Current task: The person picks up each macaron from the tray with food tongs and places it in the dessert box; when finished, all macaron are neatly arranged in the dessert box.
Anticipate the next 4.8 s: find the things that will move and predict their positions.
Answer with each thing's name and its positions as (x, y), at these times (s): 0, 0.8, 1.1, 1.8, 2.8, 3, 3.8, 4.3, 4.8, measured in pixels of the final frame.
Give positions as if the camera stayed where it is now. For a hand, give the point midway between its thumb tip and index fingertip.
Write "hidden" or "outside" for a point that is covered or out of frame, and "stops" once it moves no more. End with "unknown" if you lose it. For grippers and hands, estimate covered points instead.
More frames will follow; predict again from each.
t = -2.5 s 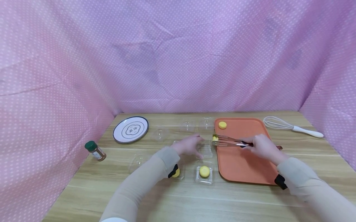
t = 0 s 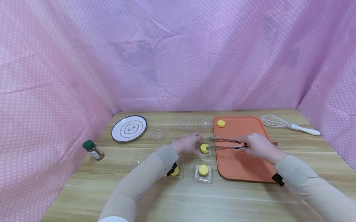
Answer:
metal food tongs: (240, 144) (241, 145) (241, 145) (241, 145) (242, 146) (242, 146) (246, 140) (248, 131) (247, 128)
left hand: (203, 149) (203, 147) (198, 141) (182, 139) (176, 145) (176, 146) (179, 146) stops
right hand: (236, 146) (238, 145) (239, 145) (239, 146) (239, 148) (239, 148) (242, 141) (245, 132) (245, 130)

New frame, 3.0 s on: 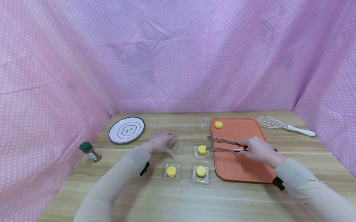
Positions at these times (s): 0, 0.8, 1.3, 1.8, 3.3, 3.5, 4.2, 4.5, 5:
metal food tongs: (239, 147) (243, 141) (245, 131) (244, 129) (241, 130) (242, 130) (242, 130) (242, 129) (246, 126)
right hand: (236, 149) (240, 142) (242, 133) (242, 130) (239, 134) (240, 134) (240, 133) (241, 131) (243, 127)

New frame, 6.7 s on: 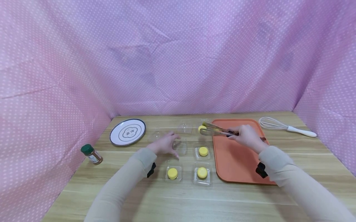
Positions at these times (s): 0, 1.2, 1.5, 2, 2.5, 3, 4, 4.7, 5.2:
metal food tongs: (230, 133) (208, 142) (206, 143) (205, 143) (206, 143) (214, 141) (253, 140) (276, 145) (287, 150)
yellow macaron: (202, 129) (182, 144) (180, 145) (179, 145) stops
right hand: (228, 135) (206, 143) (203, 145) (202, 145) (202, 145) (208, 143) (249, 139) (274, 145) (286, 148)

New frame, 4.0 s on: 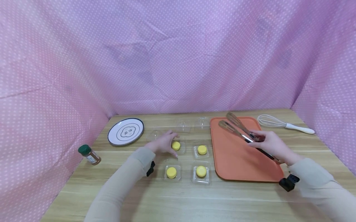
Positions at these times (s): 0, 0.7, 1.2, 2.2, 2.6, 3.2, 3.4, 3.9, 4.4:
metal food tongs: (252, 138) (275, 143) (285, 148) (292, 154) stops
left hand: (177, 148) (178, 148) (177, 148) (177, 148) (177, 148) (177, 147) (177, 141) (173, 139) (159, 151)
right hand: (248, 138) (273, 143) (284, 146) (294, 150) (295, 150) (298, 145) (292, 143) (269, 144) (245, 151)

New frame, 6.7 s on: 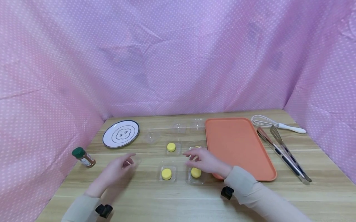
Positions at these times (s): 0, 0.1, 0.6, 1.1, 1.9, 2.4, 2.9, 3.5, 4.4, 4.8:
clear plastic dome lid: (131, 163) (131, 162) (135, 153) (150, 145) (171, 143) (175, 145) (180, 148) (188, 156) (195, 168) (195, 169)
left hand: (131, 161) (130, 159) (133, 149) (147, 142) (165, 138) (171, 139) (174, 143) (182, 158) (190, 167) (191, 170)
right hand: (183, 161) (182, 161) (181, 159) (179, 156) (179, 155) (180, 154) (185, 153) (190, 159) (196, 167) (197, 170)

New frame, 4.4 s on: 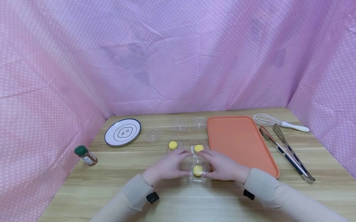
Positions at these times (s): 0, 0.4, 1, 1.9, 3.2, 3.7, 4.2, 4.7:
left hand: (191, 166) (193, 168) (195, 171) (194, 174) (193, 175) (191, 176) (186, 161) (165, 143)
right hand: (198, 165) (199, 169) (200, 171) (201, 174) (198, 175) (198, 174) (197, 172) (197, 171)

